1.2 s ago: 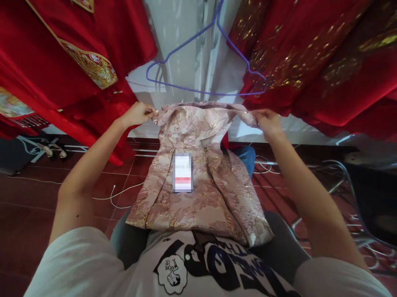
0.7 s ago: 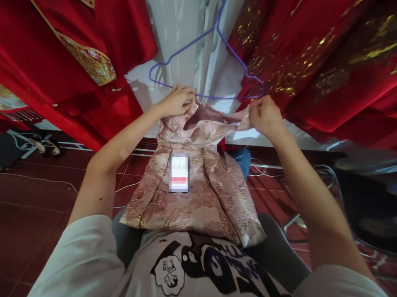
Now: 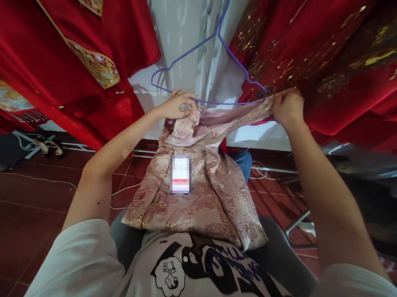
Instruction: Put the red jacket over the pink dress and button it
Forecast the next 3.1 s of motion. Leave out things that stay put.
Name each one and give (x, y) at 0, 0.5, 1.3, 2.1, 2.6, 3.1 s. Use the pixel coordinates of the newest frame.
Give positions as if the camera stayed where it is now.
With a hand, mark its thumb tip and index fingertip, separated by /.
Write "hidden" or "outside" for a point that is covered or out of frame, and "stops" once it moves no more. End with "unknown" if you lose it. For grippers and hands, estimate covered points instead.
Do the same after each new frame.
purple clothes hanger: (213, 69) (220, 66) (213, 68) (227, 63) stops
left hand: (194, 113)/(196, 111) (209, 119)/(207, 119) (196, 116)/(194, 115) (215, 97)/(214, 102) (155, 86)/(152, 92) (153, 88)/(156, 91)
right hand: (277, 98)/(274, 98) (272, 61)/(266, 61) (295, 96)/(289, 91) (265, 52)/(259, 54) (265, 53)/(259, 60) (265, 53)/(259, 62)

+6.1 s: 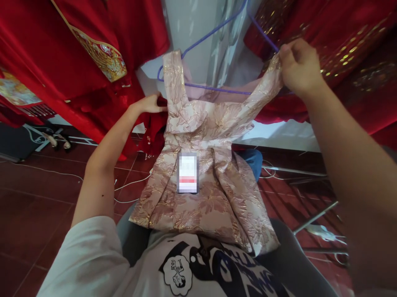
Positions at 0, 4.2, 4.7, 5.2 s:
pink brocade dress: (205, 163) (208, 191) stops
red jacket with flower buttons: (154, 132) (213, 73) (221, 71) (225, 78)
purple clothes hanger: (236, 54) (243, 23) stops
left hand: (171, 112)/(165, 100) (203, 69)/(201, 69) (197, 65)/(188, 64) (208, 78)/(208, 72)
right hand: (280, 47)/(280, 59) (244, 69)/(247, 49) (342, 58)/(336, 61) (254, 75)/(254, 86)

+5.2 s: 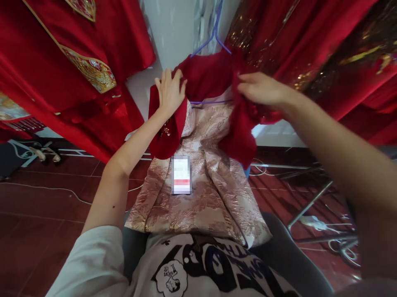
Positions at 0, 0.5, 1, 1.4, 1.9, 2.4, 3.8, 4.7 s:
red jacket with flower buttons: (206, 87) (205, 93) (204, 105) stops
left hand: (192, 88)/(192, 82) (181, 80)/(186, 76) (203, 99)/(205, 92) (200, 107)/(199, 97) (195, 100)/(194, 98) (197, 105)/(196, 101) (174, 119)/(173, 112) (176, 114)/(174, 112)
right hand: (230, 83)/(231, 93) (207, 97)/(217, 88) (201, 86)/(205, 83) (195, 95)/(200, 90) (192, 98)/(199, 91) (192, 101)/(197, 89) (213, 123)/(215, 115) (178, 129)/(171, 117)

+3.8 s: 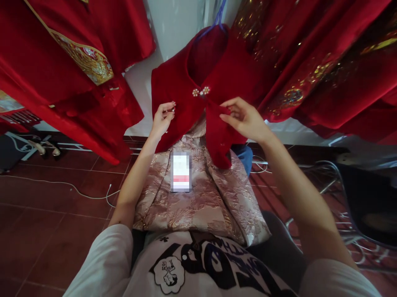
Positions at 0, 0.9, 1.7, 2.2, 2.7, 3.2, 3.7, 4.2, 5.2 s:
left hand: (174, 113)/(173, 106) (176, 108)/(175, 106) (173, 105)/(174, 103) (175, 108)/(173, 105) (173, 108)/(170, 104) (168, 127)/(161, 123) (171, 135)/(171, 131) (178, 141)/(175, 138) (174, 135)/(174, 135)
right hand: (215, 118)/(218, 109) (178, 123)/(171, 111) (177, 121)/(172, 108) (177, 121)/(173, 108) (178, 123)/(171, 109) (185, 136)/(186, 133) (190, 135)/(192, 132) (195, 136)/(187, 137) (178, 147)/(172, 136)

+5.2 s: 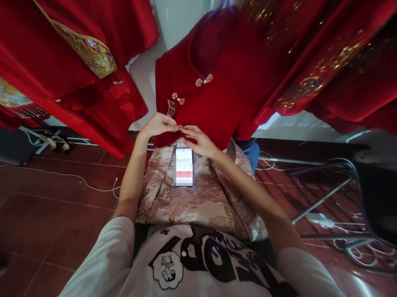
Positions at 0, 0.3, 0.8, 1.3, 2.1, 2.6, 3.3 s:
left hand: (177, 130)/(177, 129) (176, 130)/(175, 128) (177, 132)/(174, 127) (179, 130)/(176, 129) (186, 105)/(186, 115) (176, 97)/(180, 101) (185, 103)/(184, 103)
right hand: (181, 142)/(175, 131) (175, 145)/(173, 131) (181, 144)/(181, 125) (181, 144)/(179, 125) (193, 130)/(196, 125) (192, 132)/(196, 126) (190, 137)/(192, 132)

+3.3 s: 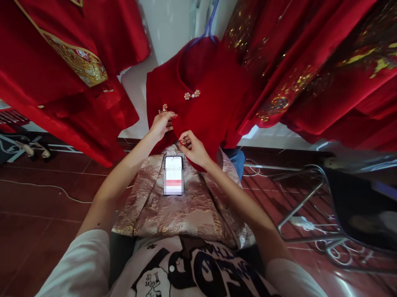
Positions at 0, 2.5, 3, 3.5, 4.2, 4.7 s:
pink brocade dress: (189, 198) (192, 166) (190, 168) (192, 168) (190, 176) (191, 175)
red jacket with flower buttons: (195, 102) (206, 74) (236, 150) stops
purple clothes hanger: (207, 35) (207, 35) (207, 35) (207, 35) (206, 71) (203, 72)
left hand: (175, 114)/(174, 114) (172, 76)/(170, 72) (165, 49)/(162, 69) unknown
right hand: (180, 146)/(181, 141) (231, 90)/(248, 76) (235, 79)/(243, 87) (259, 80)/(258, 81) (242, 121)/(240, 123) (268, 111)/(267, 109)

